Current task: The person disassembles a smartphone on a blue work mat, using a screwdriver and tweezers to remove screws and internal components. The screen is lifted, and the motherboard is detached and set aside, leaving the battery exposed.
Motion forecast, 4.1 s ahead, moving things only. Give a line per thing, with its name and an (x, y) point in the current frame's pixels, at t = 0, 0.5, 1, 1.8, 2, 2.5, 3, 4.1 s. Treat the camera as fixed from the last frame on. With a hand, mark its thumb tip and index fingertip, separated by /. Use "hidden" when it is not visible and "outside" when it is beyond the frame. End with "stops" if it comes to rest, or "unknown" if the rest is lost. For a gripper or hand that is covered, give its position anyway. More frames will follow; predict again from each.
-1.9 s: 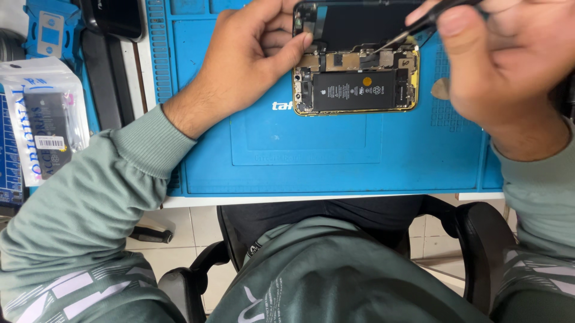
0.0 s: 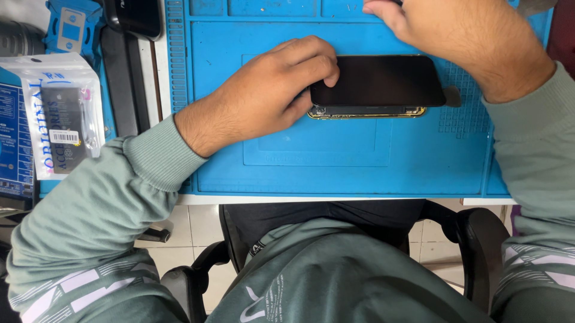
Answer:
opened yellow smartphone with black screen: (370, 85) (370, 84) (372, 87) (367, 119) (368, 120) (366, 120) (371, 122) (360, 118)
black precision screwdriver with red cap: hidden hidden hidden (371, 17) (359, 1) (450, 78) (440, 120) (429, 98)
left hand: (306, 96)/(328, 84) (307, 95)/(326, 81) (305, 108)/(325, 96) (302, 136)/(325, 126) (322, 117)/(330, 101) (318, 100)/(325, 76) (254, 44)/(256, 38) unknown

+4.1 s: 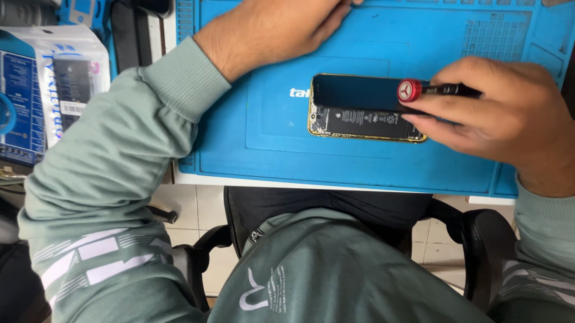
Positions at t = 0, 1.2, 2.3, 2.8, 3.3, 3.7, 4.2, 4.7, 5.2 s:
opened yellow smartphone with black screen: (368, 108) (371, 109) (373, 97) stops
black precision screwdriver with red cap: (442, 90) (463, 83) hidden (431, 59) (414, 60) (395, 77) (409, 76) (409, 73) (397, 84)
right hand: (408, 115)/(412, 96) (417, 109)/(423, 88) unknown

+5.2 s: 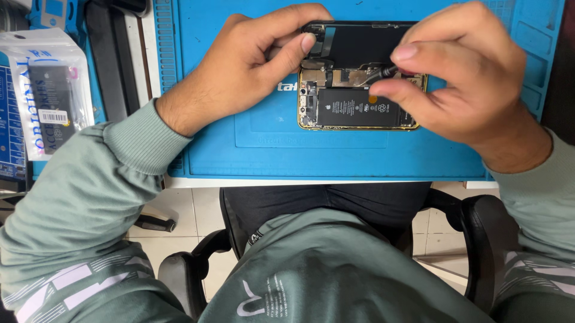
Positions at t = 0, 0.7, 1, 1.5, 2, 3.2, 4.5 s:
opened yellow smartphone with black screen: (361, 85) (362, 85) (362, 84) (362, 83) (363, 83) (365, 98) (363, 94)
black precision screwdriver with red cap: (386, 72) (391, 63) (392, 64) (391, 56) (408, 47) outside hidden
left hand: (312, 43)/(327, 24) (311, 41)/(325, 23) (309, 39)/(328, 20) (309, 34)/(328, 15) (309, 34)/(328, 15) (315, 106)/(339, 85) (319, 70)/(338, 54)
right hand: (383, 82)/(402, 50) (380, 74)/(412, 32) (394, 65)/(409, 35) (383, 70)/(412, 18) (392, 58)/outside outside unknown

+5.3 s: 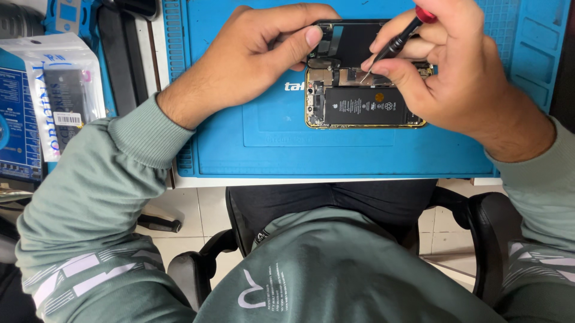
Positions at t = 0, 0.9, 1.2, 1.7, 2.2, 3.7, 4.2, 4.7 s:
opened yellow smartphone with black screen: (368, 84) (369, 84) (369, 84) (369, 83) (368, 83) (371, 92) stops
black precision screwdriver with red cap: (397, 43) (390, 56) (392, 56) (393, 58) (391, 58) hidden hidden outside
left hand: (319, 35)/(338, 22) (319, 33)/(336, 23) (320, 33)/(335, 24) (320, 35)/(339, 21) (320, 35)/(338, 18) (323, 67)/(343, 51) (319, 106)/(343, 87) (319, 109)/(342, 88)
right hand: (379, 57)/(418, 1) (390, 62)/(397, 34) (393, 48)/(402, 28) (389, 61)/(403, 33) (390, 59)/(401, 21) unknown

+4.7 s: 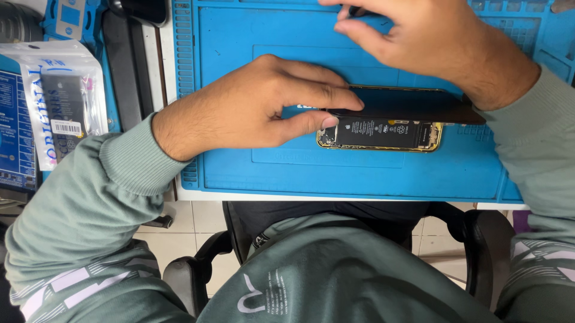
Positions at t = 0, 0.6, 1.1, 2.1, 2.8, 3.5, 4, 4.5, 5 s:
opened yellow smartphone with black screen: (384, 118) (384, 118) (383, 114) (382, 100) stops
black precision screwdriver with red cap: (354, 11) hidden hidden (393, 64) (375, 80) (380, 76) (378, 79) (377, 86) (380, 77)
left hand: (331, 127)/(354, 107) (332, 124)/(358, 104) (336, 87)/(358, 71) (337, 45)/(357, 28) (337, 44)/(359, 31) (336, 46)/(361, 30) (335, 47)/(356, 34) (334, 50)/(353, 37) (334, 54)/(352, 37)
right hand: (341, 22)/(341, 12) (346, 25)/(358, 14) (465, 58)/outside (362, 84)/(426, 21) (375, 82)/(391, 56) (379, 81)/(394, 48) (385, 73)/(395, 43) (378, 86)/(388, 55) (368, 88)/(397, 41)

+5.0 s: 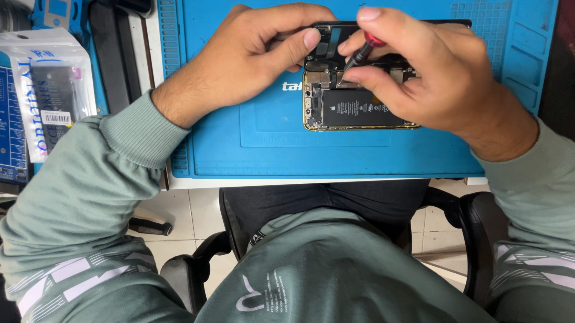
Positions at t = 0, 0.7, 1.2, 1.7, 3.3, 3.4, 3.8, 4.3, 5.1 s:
opened yellow smartphone with black screen: (366, 86) (366, 86) (368, 98) (371, 99) (368, 91) (368, 87) stops
black precision screwdriver with red cap: (361, 56) (424, 28) outside outside hidden outside (370, 49) (366, 48) (358, 48)
left hand: (317, 39)/(334, 22) (315, 39)/(332, 21) (318, 95)/(339, 74) (316, 123)/(342, 107) (324, 60)/(345, 43) (323, 50)/(345, 36) (319, 33)/(342, 17) (318, 31)/(341, 15) (317, 29)/(340, 9)
right hand: (351, 70)/(372, 14) (437, 27)/(440, 16) outside outside unknown

